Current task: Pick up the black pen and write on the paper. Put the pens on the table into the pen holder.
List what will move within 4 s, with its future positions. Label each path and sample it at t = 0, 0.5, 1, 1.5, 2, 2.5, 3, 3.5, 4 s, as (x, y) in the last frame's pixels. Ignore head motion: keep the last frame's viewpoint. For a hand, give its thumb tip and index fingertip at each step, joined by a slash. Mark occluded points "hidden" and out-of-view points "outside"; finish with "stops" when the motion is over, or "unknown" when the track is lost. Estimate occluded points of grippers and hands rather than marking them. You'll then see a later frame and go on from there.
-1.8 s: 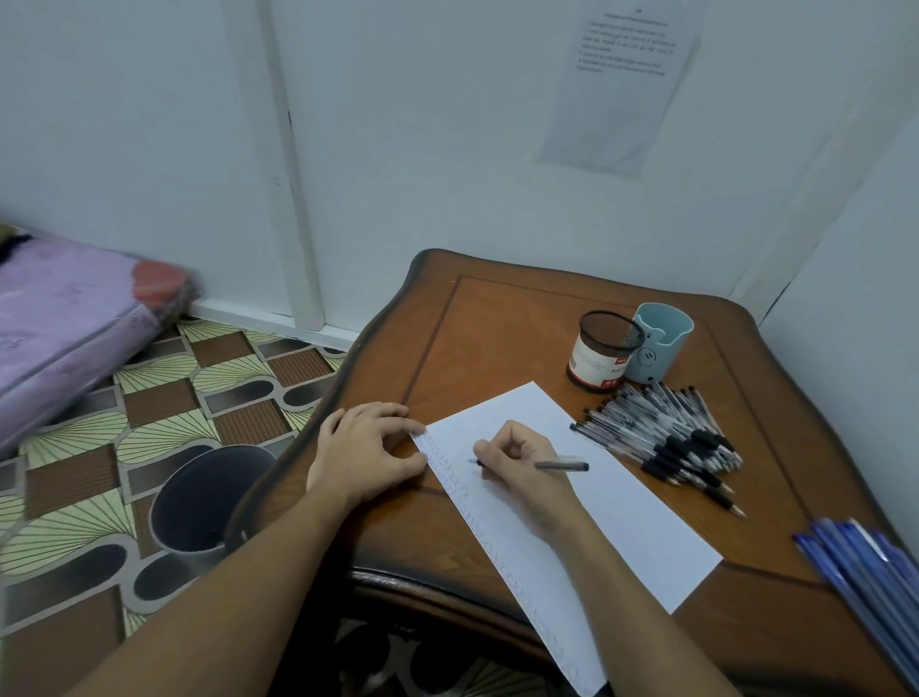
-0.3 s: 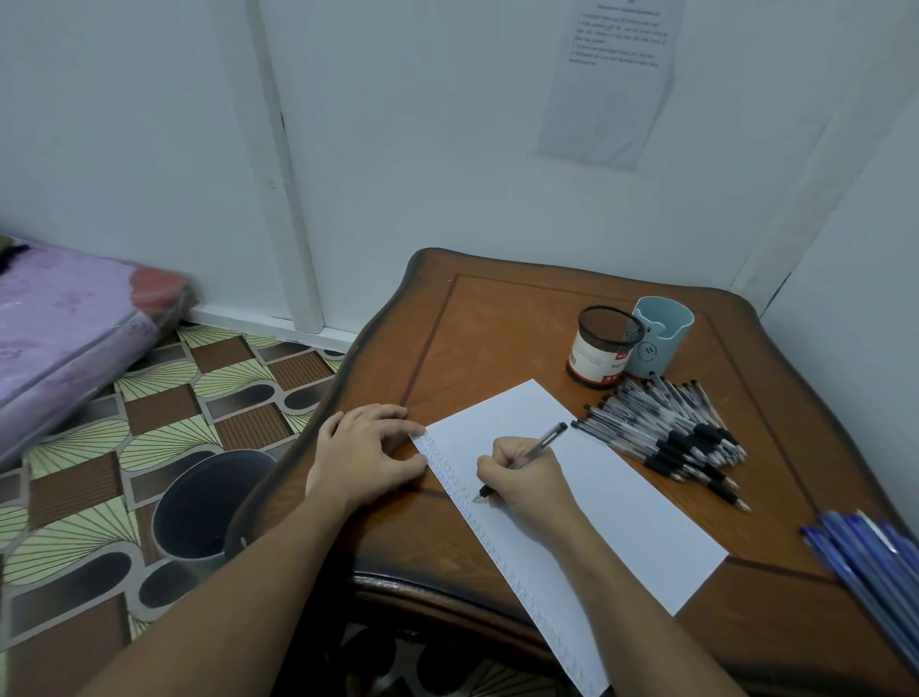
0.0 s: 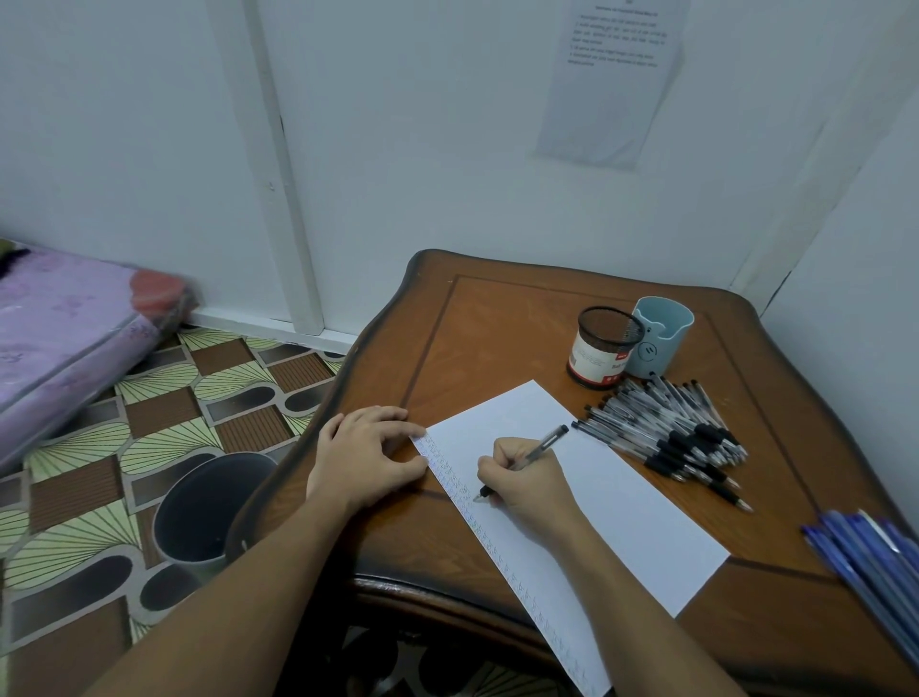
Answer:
black pen: (523, 461) (529, 459) (541, 441) (544, 440) (613, 456) (658, 362) (668, 327) (649, 287) (541, 400)
black mesh pen holder: (602, 349) (602, 349) (602, 349) (602, 349) (602, 349) (602, 349) (606, 348) (564, 346) (542, 429)
left hand: (427, 454)/(427, 436) (427, 454)/(427, 435) (427, 454)/(427, 436) (439, 454)/(431, 432) (461, 435)/(467, 425) (602, 373)/(564, 333) (634, 353)/(587, 304) (598, 360)/(563, 296) (566, 438)/(539, 369)
right hand: (485, 464)/(514, 482) (487, 464)/(518, 482) (552, 401)/(522, 430) (540, 413)/(520, 424) (611, 438)/(606, 431) (651, 357)/(653, 347) (667, 322)/(669, 312) (646, 281)/(685, 234) (560, 384)/(569, 342)

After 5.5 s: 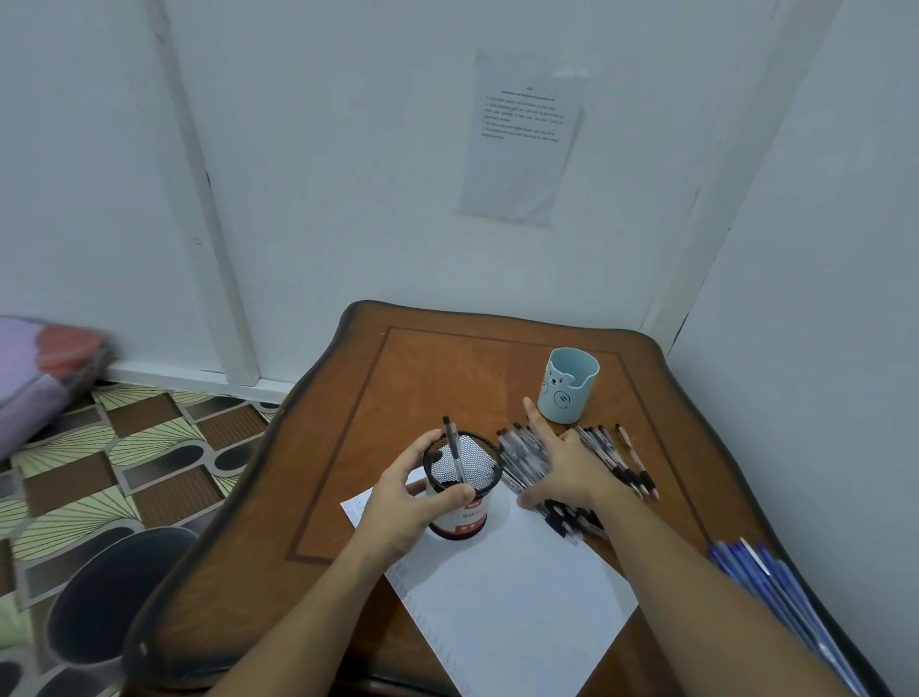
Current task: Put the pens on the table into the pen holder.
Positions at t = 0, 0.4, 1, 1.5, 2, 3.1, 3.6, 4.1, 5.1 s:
black mesh pen holder: (461, 489) (461, 488) (460, 488) (461, 489) (458, 489) (455, 495) (455, 496) (457, 497) (482, 502)
large bunch of black pens: (549, 477) (547, 479) (552, 474) (562, 439) (535, 319) (468, 411) (469, 418) (458, 442) (507, 448)
left hand: (472, 487)/(449, 430) (476, 490)/(450, 430) (475, 491)/(450, 429) (473, 491)/(449, 430) (472, 495)/(450, 432) (475, 499)/(446, 428) (477, 496)/(454, 435) (479, 497)/(457, 434) (489, 496)/(474, 435)
right hand: (519, 503)/(527, 397) (528, 506)/(519, 394) (534, 500)/(534, 393) (540, 451)/(572, 359) (507, 324)/(592, 239) (441, 420)/(511, 345) (443, 401)/(471, 387) (442, 478)/(452, 415) (531, 494)/(505, 430)

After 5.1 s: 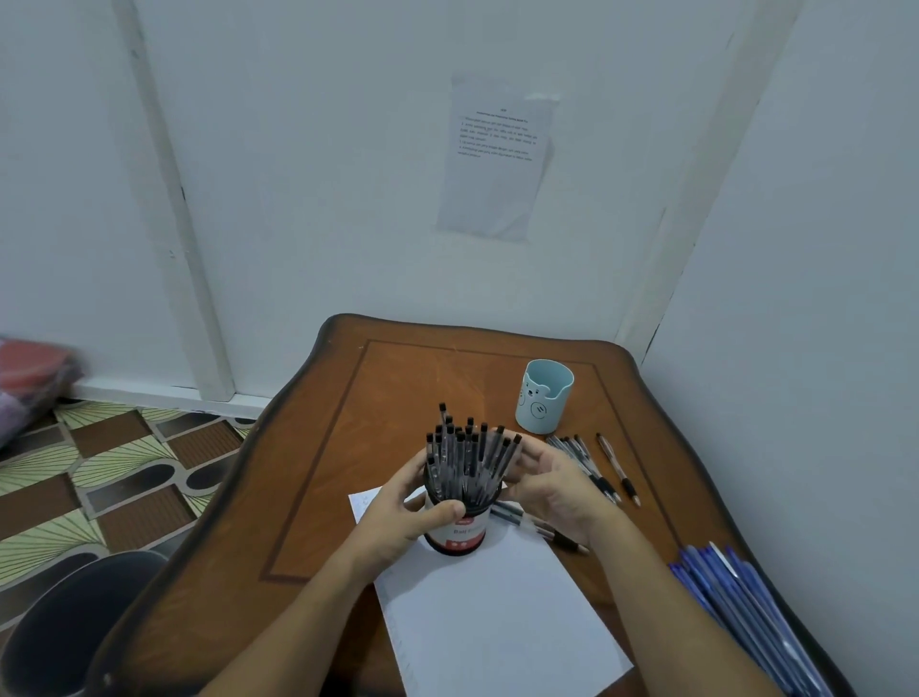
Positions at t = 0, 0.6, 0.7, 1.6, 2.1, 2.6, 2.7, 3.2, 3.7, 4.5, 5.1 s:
black mesh pen holder: (459, 514) (473, 514) (473, 514) (473, 514) (471, 514) (478, 510) (478, 510) (488, 499) stops
few black pens: (543, 529) (545, 525) (543, 523) (521, 424) (501, 458) (518, 457) (519, 457) hidden hidden hidden hidden
small bunch of black pens: (584, 469) (584, 469) (584, 469) (584, 469) (584, 469) (584, 469) (584, 469) (584, 469) (574, 465) (588, 479) (560, 404)
left hand: (466, 508)/(452, 448) (481, 506)/(462, 447) (483, 507)/(461, 448) (485, 507)/(458, 447) (484, 507)/(461, 447) (487, 504)/(467, 445) (484, 504)/(466, 445) (491, 493)/(474, 438) (493, 491)/(474, 435) stops
right hand: (507, 504)/(482, 442) (548, 533)/(551, 526) (554, 535)/(554, 525) (505, 422)/(502, 395) (493, 459)/(482, 450) (488, 476)/(495, 487) (490, 478)/(491, 482) (560, 454)/(560, 437) (542, 482)/(572, 438) (561, 489)/(565, 476) (526, 406)/(534, 388)

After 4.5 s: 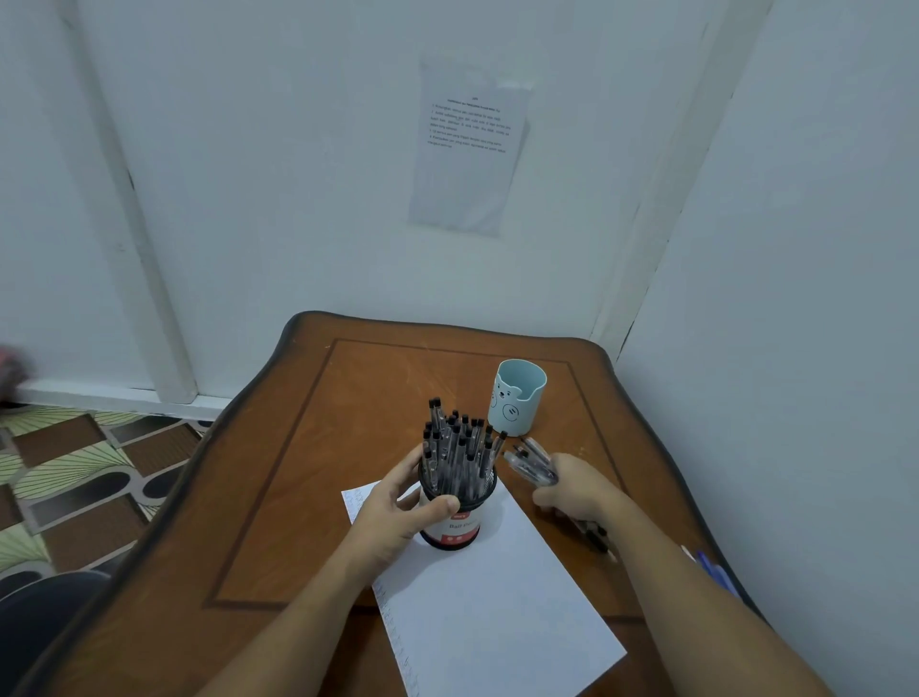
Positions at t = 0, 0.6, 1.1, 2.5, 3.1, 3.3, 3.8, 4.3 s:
black mesh pen holder: (454, 510) (455, 512) (451, 511) (454, 522) (457, 532) stops
large bunch of black pens: (458, 460) (458, 460) (458, 460) (458, 460) (458, 460) (458, 460) (457, 473) (458, 482)
small bunch of black pens: (557, 490) (523, 415) (502, 433) (497, 458) (494, 475) hidden hidden hidden
left hand: (462, 503)/(439, 441) (463, 504)/(442, 441) (459, 504)/(440, 442) (458, 510)/(442, 447) (459, 517)/(447, 456) (461, 518)/(447, 457) (468, 551)/(452, 458) (468, 550)/(452, 459)
right hand: (532, 495)/(537, 482) (494, 412)/(503, 393) (477, 427)/(483, 419) (466, 508)/(462, 460) (487, 486)/(472, 426) (483, 492)/(465, 415) (417, 511)/(456, 426) (455, 480)/(463, 393)

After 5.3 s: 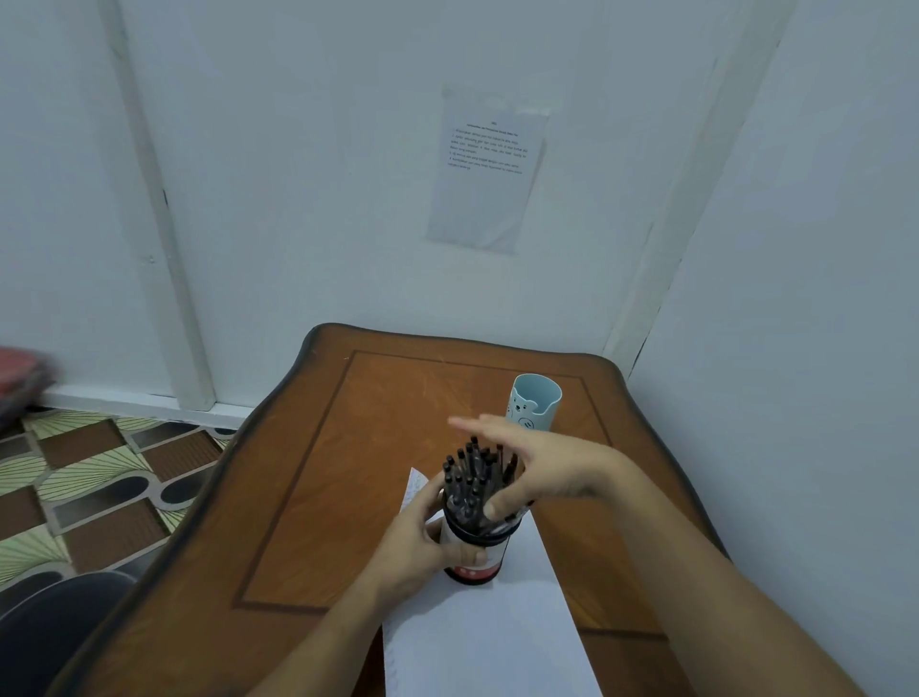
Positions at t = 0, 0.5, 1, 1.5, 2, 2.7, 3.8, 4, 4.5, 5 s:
black mesh pen holder: (475, 545) (476, 545) (475, 545) (475, 545) (475, 546) (475, 546) (497, 548) (496, 546) (442, 482) (420, 471)
large bunch of black pens: (477, 490) (477, 490) (477, 490) (477, 490) (473, 487) (474, 490) (507, 496) (507, 494) (448, 437) (424, 429)
left hand: (488, 561)/(476, 472) (485, 560)/(476, 476) (488, 560)/(475, 476) (489, 560)/(474, 472) (485, 563)/(478, 476) (483, 563)/(476, 475) (514, 566)/(503, 484) (520, 562)/(503, 487) (471, 492)/(439, 427) (447, 479)/(400, 417)
right hand: (484, 514)/(448, 422) (472, 473)/(477, 452) (504, 471)/(490, 468) (461, 467)/(458, 460) (451, 515)/(479, 454) (468, 514)/(452, 457) (556, 537)/(535, 457) (532, 556)/(515, 527) (519, 562)/(513, 516) (520, 559)/(514, 515)

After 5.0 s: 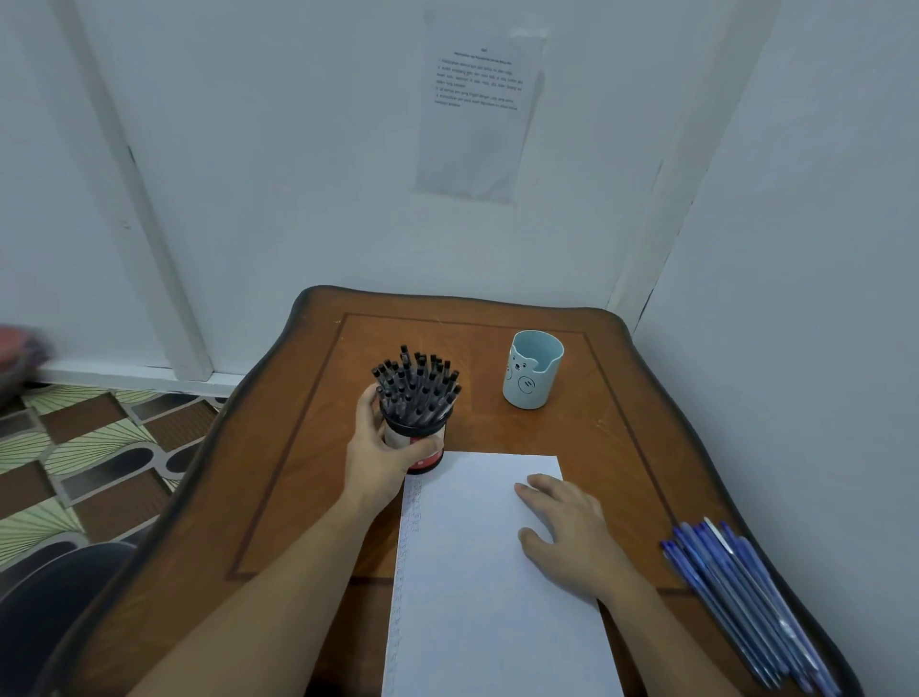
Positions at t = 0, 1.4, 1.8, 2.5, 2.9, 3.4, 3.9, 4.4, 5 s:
light blue pen cup: (531, 369) (516, 516) (519, 522) (527, 561) (530, 560) (529, 559) (529, 562) (531, 572) (526, 577)
white paper sheet: (495, 568) (496, 593) stops
bunch of blue pens: (745, 605) (745, 605) (745, 605) (745, 605) (725, 598) (659, 574) (662, 577) (570, 450) (535, 521)
left hand: (444, 443)/(392, 380) (443, 443)/(393, 386) (448, 468)/(364, 414) (539, 562)/(506, 485) (536, 561)/(506, 487) (533, 558)/(503, 487) (536, 561)/(508, 490) stops
right hand: (522, 520)/(515, 476) (493, 536)/(542, 467) (496, 543)/(541, 471) (611, 572)/(630, 484) (672, 585)/(713, 514) (628, 587)/(637, 545) (618, 563)/(625, 528) (533, 429)/(565, 386) (505, 513)/(516, 478)

